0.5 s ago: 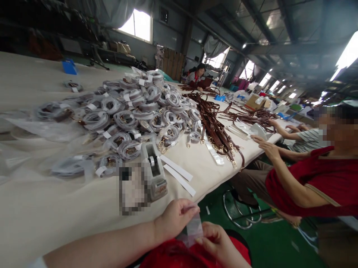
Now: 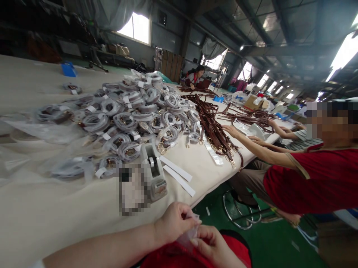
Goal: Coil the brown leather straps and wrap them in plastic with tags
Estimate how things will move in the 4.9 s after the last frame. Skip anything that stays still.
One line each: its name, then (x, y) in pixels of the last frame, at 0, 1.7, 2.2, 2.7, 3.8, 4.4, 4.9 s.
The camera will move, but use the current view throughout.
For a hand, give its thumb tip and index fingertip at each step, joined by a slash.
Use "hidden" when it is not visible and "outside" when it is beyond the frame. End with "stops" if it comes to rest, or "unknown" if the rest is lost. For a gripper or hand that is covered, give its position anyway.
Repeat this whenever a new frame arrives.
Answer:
clear plastic sleeve: (189, 234) hidden hidden hidden (200, 238) (193, 223) (201, 226)
brown leather strap with gold clasps: hidden (220, 138) (231, 142) (262, 168) (238, 188) (239, 187) (244, 193)
brown leather strap with gold clasps: hidden hidden hidden (227, 161) (216, 165) (218, 167) (224, 169)
right hand: (191, 241)/(189, 249) (224, 146)/(223, 147) (236, 144)/(236, 146) (278, 191)/(275, 191) (228, 201)/(228, 202) (246, 210)/(242, 211) (249, 214)/(242, 214)

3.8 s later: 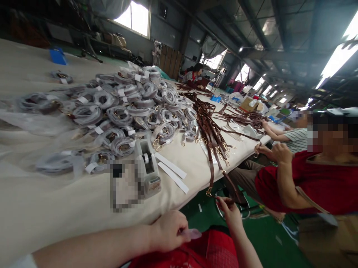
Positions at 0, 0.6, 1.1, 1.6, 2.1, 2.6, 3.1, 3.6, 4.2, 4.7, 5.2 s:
clear plastic sleeve: (191, 234) (185, 220) (193, 223) (208, 219) (203, 222) (200, 222) (194, 219) (198, 218) (200, 218) (196, 217) (196, 215)
brown leather strap with gold clasps: (230, 186) (231, 185) (236, 191) (241, 190) (235, 189) (222, 185) (224, 185) (221, 188) (221, 185) (219, 180) (217, 178)
brown leather strap with gold clasps: (210, 164) (212, 166) (218, 168) (217, 166) (217, 167) (216, 168) (213, 166) (215, 167) (215, 165) (213, 163) (212, 162)
left hand: (194, 238)/(179, 239) (188, 229)/(190, 227) (209, 191)/(208, 198) (223, 188)/(222, 193) (225, 195)/(216, 201) (221, 194)/(216, 202) (218, 190)/(212, 196) (223, 196)/(217, 202) (224, 193)/(217, 201) (219, 190)/(215, 202) (217, 190)/(214, 201)
right hand: (220, 199)/(220, 200) (237, 207)/(233, 208) (239, 211)/(233, 211) (236, 213)/(232, 209) (227, 200)/(222, 199) (213, 204)/(210, 205) (219, 203)/(213, 204) (220, 205)/(217, 209) (220, 202)/(217, 204) (219, 201)/(216, 200) (219, 199)/(216, 199)

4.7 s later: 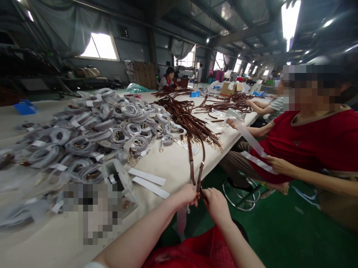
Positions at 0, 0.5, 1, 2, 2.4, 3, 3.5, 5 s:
clear plastic sleeve: (181, 222) (183, 219) (187, 218) (188, 220) (181, 224) (160, 250) (170, 228) (173, 221)
brown leather strap with gold clasps: (200, 175) (199, 173) (197, 175) (195, 168) (212, 184) (181, 199) (188, 191) (189, 195)
left hand: (202, 186)/(199, 199) (202, 185)/(200, 198) (201, 183)/(201, 193) (198, 178)/(201, 193) (195, 227)/(191, 226) (182, 225)/(183, 232) (178, 234)/(177, 252) (175, 213)/(174, 217)
right hand: (204, 196)/(201, 197) (204, 194)/(202, 195) (204, 191)/(201, 189) (198, 178)/(199, 180) (211, 202)/(204, 204) (173, 250)/(170, 236) (180, 205)/(185, 212) (173, 226)/(179, 230)

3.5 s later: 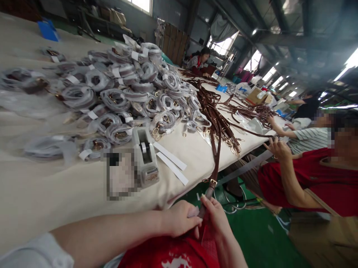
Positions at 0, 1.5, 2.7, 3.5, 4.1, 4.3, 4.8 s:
clear plastic sleeve: (193, 214) (195, 208) (195, 226) (196, 231) (196, 217) stops
brown leather strap with gold clasps: (213, 186) (214, 191) (272, 182) (253, 179) (229, 189) (216, 192) (218, 188)
left hand: (201, 223)/(198, 238) (201, 203)/(196, 205) (198, 236)/(190, 229) (207, 224)/(202, 235) (206, 204)/(204, 222) (206, 203)/(203, 222) (204, 204)/(195, 219)
right hand: (203, 196)/(204, 203) (196, 213)/(197, 218) (287, 198)/(271, 199) (267, 189)/(252, 185) (220, 197)/(210, 187) (217, 198)/(205, 191) (220, 193)/(217, 191)

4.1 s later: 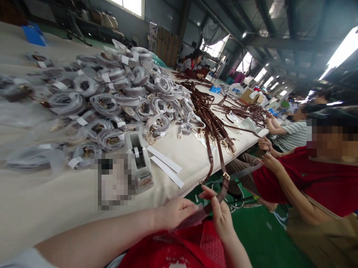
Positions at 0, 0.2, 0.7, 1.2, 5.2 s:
clear plastic sleeve: (191, 220) (191, 220) (190, 218) (185, 217) (193, 222)
brown leather strap with gold clasps: (223, 189) (211, 193) (212, 189) (203, 188) (218, 192)
left hand: (200, 206)/(199, 224) (200, 205)/(198, 224) (199, 206)/(191, 222) (195, 198)/(193, 214) (199, 203)/(197, 224)
right hand: (214, 198)/(205, 188) (211, 199)/(200, 193) (215, 194)/(212, 192) (211, 185)/(202, 185) (233, 175)/(220, 170)

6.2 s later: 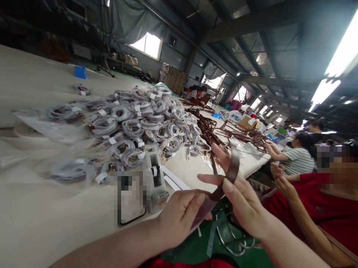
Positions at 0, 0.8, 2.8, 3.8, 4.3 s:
clear plastic sleeve: (201, 214) (181, 210) (225, 219) (218, 215) (203, 230)
brown leather strap with gold clasps: (223, 188) (189, 192) (225, 219) (218, 215) (203, 230)
left hand: (205, 193)/(212, 215) (190, 175)/(195, 201) (213, 211)/(211, 227) (211, 221)/(206, 220) (207, 201)/(212, 230)
right hand: (222, 184)/(204, 179) (194, 168)/(181, 164) (232, 218)/(221, 210) (231, 214)/(221, 224) (196, 237)/(190, 224)

